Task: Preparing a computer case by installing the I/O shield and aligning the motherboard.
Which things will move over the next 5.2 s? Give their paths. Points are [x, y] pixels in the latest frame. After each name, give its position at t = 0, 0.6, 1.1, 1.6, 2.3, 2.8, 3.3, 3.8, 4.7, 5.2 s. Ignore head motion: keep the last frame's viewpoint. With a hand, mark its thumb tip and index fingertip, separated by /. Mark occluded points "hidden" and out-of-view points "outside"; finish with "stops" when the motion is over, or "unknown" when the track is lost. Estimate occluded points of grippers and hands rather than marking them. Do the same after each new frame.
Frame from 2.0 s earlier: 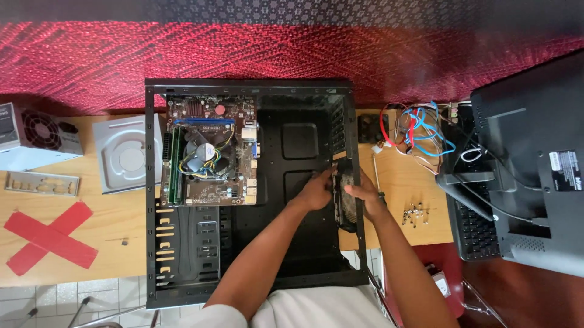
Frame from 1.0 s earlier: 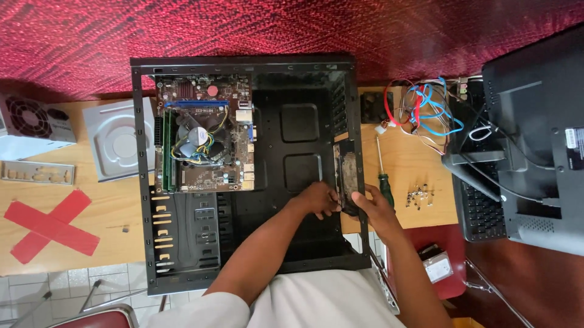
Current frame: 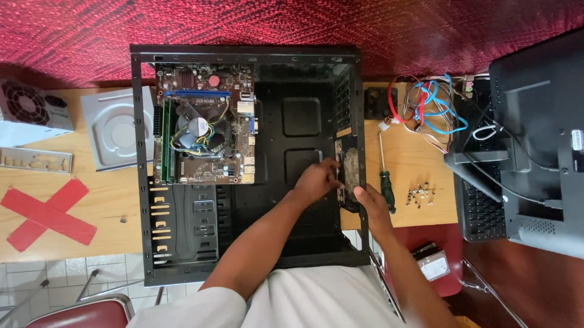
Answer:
left hand: [341, 186]/[333, 183] [326, 169]/[333, 158] [333, 186]/[325, 165] [332, 191]/[335, 191] [341, 201]/[335, 191] [338, 200]/[337, 196] [332, 179]/[330, 137] [328, 172]/[335, 140] [332, 163]/[325, 146] [332, 176]/[334, 181]
right hand: [361, 190]/[353, 184] [361, 189]/[354, 191] [359, 184]/[364, 178] [361, 187]/[361, 179] [365, 189]/[360, 182] [359, 190]/[359, 190] [356, 185]/[355, 167] [345, 169]/[348, 141] stops

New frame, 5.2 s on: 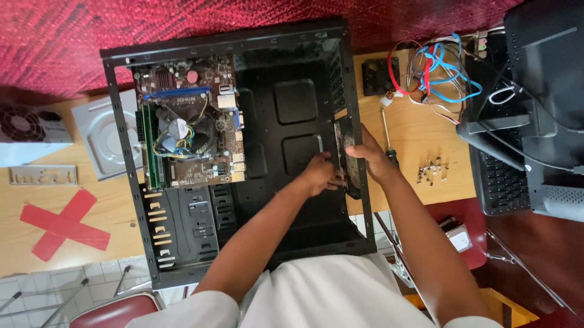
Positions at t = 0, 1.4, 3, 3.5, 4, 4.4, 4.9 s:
left hand: [334, 158]/[337, 163] [341, 184]/[337, 169] unknown
right hand: [345, 151]/[345, 120] [343, 184]/[350, 187] [364, 304]/[358, 288] unknown

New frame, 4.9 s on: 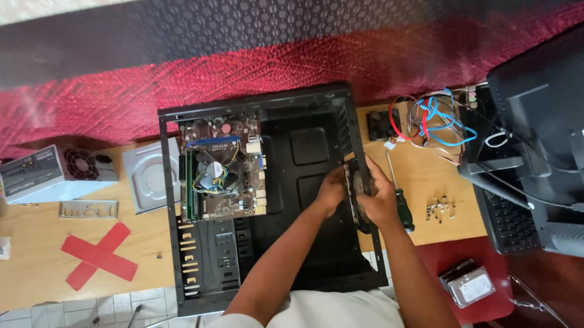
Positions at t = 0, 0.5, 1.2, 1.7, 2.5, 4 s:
left hand: [348, 180]/[348, 162] [355, 215]/[345, 198] [359, 224]/[348, 208] [356, 211]/[349, 196] [340, 182]/[342, 180] [353, 238]/[352, 245]
right hand: [361, 197]/[363, 155] [360, 199]/[368, 159] [358, 199]/[365, 160] [355, 195]/[362, 158] [371, 179]/[369, 162] [376, 224]/[375, 214]

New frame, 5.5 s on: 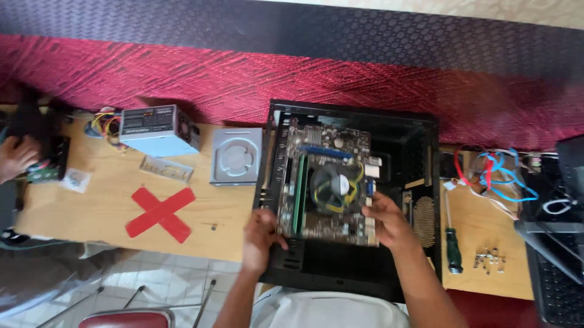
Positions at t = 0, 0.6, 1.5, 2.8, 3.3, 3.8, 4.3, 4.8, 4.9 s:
motherboard with CPU fan: [329, 184] [360, 208] [358, 203] [358, 211] [363, 209] stops
left hand: [275, 228]/[270, 221] [323, 183]/[328, 183] [325, 183]/[332, 185] [331, 194]/[334, 193] [335, 194]/[335, 197] [339, 191]/[336, 187] [337, 199]/[328, 187] [342, 197]/[324, 184] [338, 206]/[325, 190]
right hand: [363, 211]/[358, 195] [400, 236]/[395, 217] [422, 223]/[439, 198] [448, 253]/[456, 247] [440, 253]/[449, 251] [432, 256]/[439, 251] [430, 255]/[439, 250] [432, 255]/[437, 249] [440, 247]/[439, 241]

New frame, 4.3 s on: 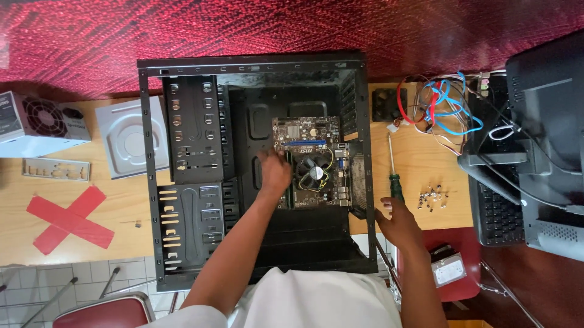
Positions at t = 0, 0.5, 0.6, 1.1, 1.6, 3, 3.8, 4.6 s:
left hand: [281, 158]/[271, 146] [283, 159]/[261, 147] [281, 168]/[265, 152] [283, 170]/[277, 161] [284, 171]/[283, 175] [278, 177]/[273, 168] [278, 175]/[281, 166] [280, 175]/[278, 159]
right hand: [373, 211]/[383, 202] [374, 211]/[381, 202] [381, 204]/[381, 195] [365, 215]/[374, 183] [362, 215]/[371, 181] [367, 204]/[359, 202] [357, 176]/[353, 169] [374, 161]/[372, 142]

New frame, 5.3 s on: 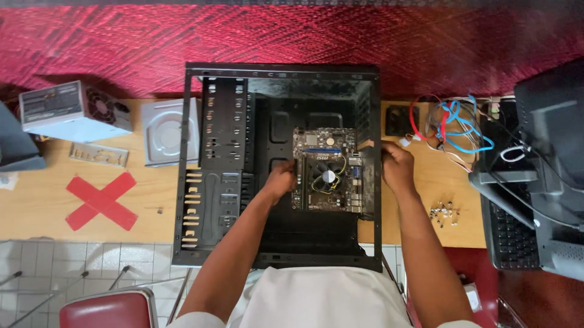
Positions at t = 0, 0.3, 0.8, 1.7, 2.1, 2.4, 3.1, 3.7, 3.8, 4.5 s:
green-handled screwdriver: [401, 187] [401, 191] [402, 198] [476, 186] [470, 178] [462, 184] [434, 192] [443, 188] [442, 187] [335, 259]
left hand: [300, 181]/[298, 165] [302, 181]/[296, 159] [290, 175]/[290, 160] [194, 192]/[194, 182] [196, 194]/[198, 187] [202, 193]/[205, 189] [201, 190]/[204, 191] [201, 190]/[204, 188] [202, 188]/[205, 187] [305, 254]/[316, 252]
right hand: [385, 152]/[373, 141] [393, 159]/[398, 146] [392, 215]/[396, 204] [451, 204]/[464, 203] [453, 199]/[466, 198] [438, 189]/[450, 197] [421, 199]/[432, 203] [440, 199]/[451, 200] [438, 198]/[448, 198] [327, 252]/[343, 253]

